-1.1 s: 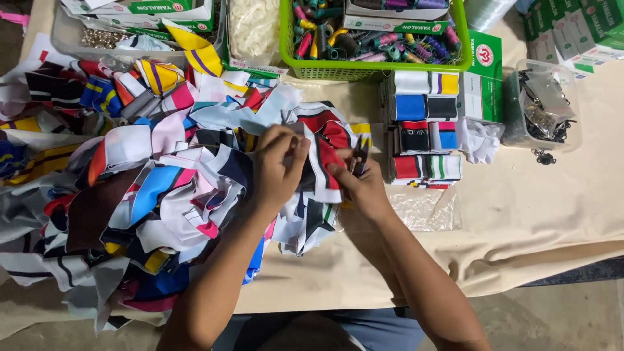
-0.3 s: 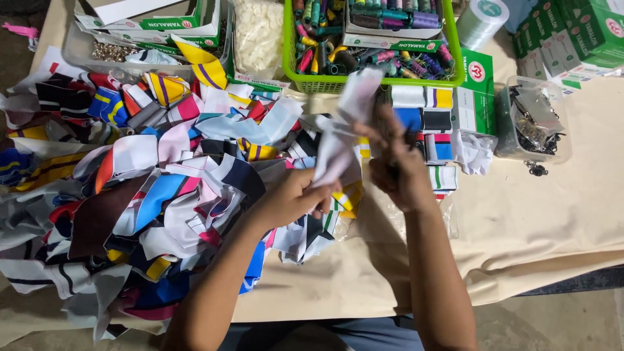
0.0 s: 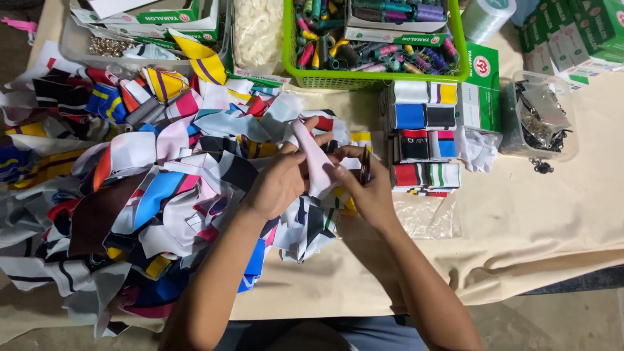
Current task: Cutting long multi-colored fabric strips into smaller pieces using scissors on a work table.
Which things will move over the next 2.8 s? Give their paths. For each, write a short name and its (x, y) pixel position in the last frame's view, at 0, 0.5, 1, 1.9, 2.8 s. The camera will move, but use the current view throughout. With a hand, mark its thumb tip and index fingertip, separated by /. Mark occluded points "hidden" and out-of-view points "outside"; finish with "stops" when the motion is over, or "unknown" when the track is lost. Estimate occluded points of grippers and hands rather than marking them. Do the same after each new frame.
small black thread snips: (365, 167) (368, 167) (339, 186) (355, 161) (365, 171)
red and white fabric strip: (314, 158) (318, 157) (302, 167) (311, 163) (320, 153)
left hand: (305, 155)/(312, 119) (327, 171)/(325, 135) (321, 154)/(295, 129) (321, 157)/(323, 139) (309, 153)/(310, 147)
right hand: (336, 167)/(339, 151) (343, 159)/(346, 156) (313, 191)/(325, 204) (349, 154)/(334, 177) (335, 172)/(329, 176)

